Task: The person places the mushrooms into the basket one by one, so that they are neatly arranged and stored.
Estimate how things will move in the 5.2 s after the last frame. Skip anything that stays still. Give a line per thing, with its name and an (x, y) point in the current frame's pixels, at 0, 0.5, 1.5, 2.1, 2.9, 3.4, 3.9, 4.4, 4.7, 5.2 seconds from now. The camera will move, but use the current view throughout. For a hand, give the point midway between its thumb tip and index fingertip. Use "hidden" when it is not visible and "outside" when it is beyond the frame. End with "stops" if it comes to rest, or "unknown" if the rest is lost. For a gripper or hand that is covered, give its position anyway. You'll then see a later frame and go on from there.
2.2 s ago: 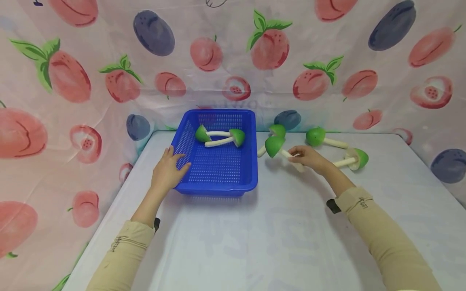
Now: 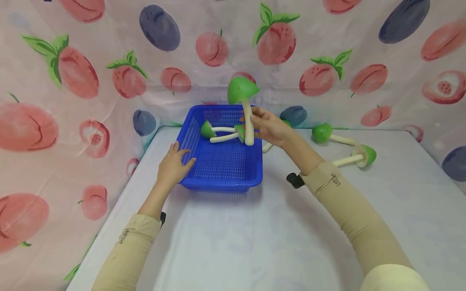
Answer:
green-capped toy mushroom with white stem: (246, 106) (226, 96) (205, 96) (203, 111) (207, 125) (208, 136) (212, 146) (213, 146) (211, 143) (211, 142)
right hand: (248, 114) (230, 104) (210, 103) (209, 116) (213, 130) (215, 137) (220, 145) stops

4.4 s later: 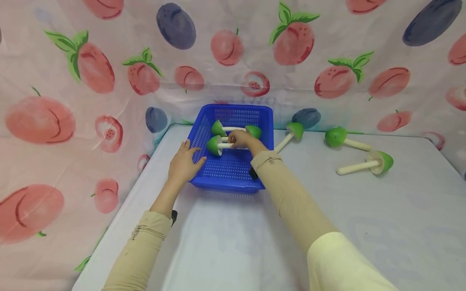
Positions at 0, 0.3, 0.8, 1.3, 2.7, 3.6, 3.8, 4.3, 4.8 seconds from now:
right hand: (230, 146) (228, 143) (228, 144) (223, 135) (254, 119) (315, 141) (331, 146) (365, 158) (379, 159)

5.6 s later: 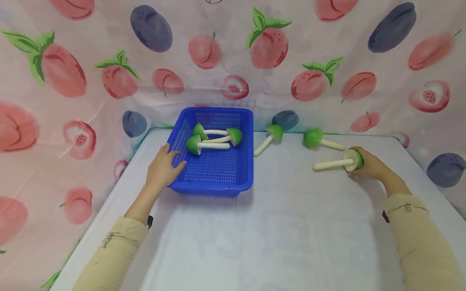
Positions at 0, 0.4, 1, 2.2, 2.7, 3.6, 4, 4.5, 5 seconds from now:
green-capped toy mushroom with white stem: (342, 162) (338, 157) (313, 144) (246, 131) (231, 133) (219, 147) (219, 151) stops
right hand: (349, 162) (345, 158) (321, 144) (255, 127) (240, 130) (225, 141) (225, 143) (228, 151) (227, 149)

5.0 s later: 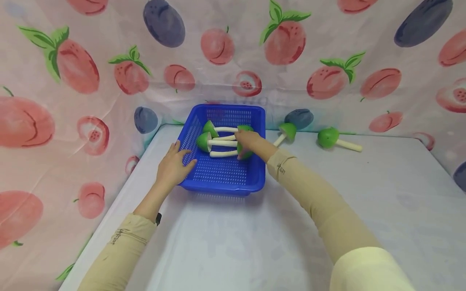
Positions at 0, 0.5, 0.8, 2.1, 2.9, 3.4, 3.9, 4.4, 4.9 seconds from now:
right hand: (238, 148) (240, 147) (239, 144) (254, 135) (316, 134) (344, 142) (349, 144) (351, 148) (349, 149)

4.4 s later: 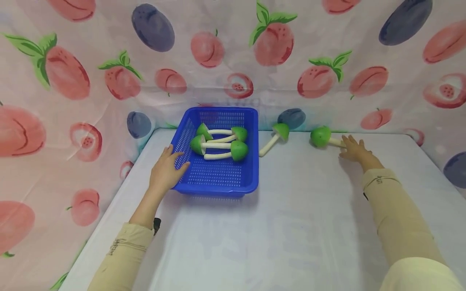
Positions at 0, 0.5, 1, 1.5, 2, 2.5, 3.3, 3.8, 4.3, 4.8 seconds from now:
green-capped toy mushroom with white stem: (331, 141) (332, 144) (334, 150) (331, 145) (328, 142) (315, 136) (291, 128) (276, 128) (254, 131) (237, 127)
right hand: (342, 146) (341, 146) (343, 149) (343, 147) (337, 145) (321, 146) (298, 138) (284, 139) (265, 139) (250, 138)

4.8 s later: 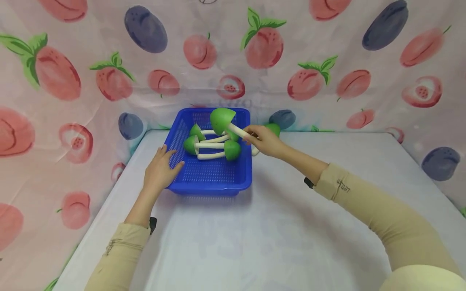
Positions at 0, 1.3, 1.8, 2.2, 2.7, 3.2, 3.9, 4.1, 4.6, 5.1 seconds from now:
green-capped toy mushroom with white stem: (232, 127) (187, 111) (186, 135) (191, 150) (196, 162) (197, 160) (199, 161) (199, 161) (202, 166) (199, 161)
right hand: (244, 137) (196, 123) (198, 141) (204, 154) (205, 164) (208, 160) (208, 161) (208, 160) (207, 163) (204, 163)

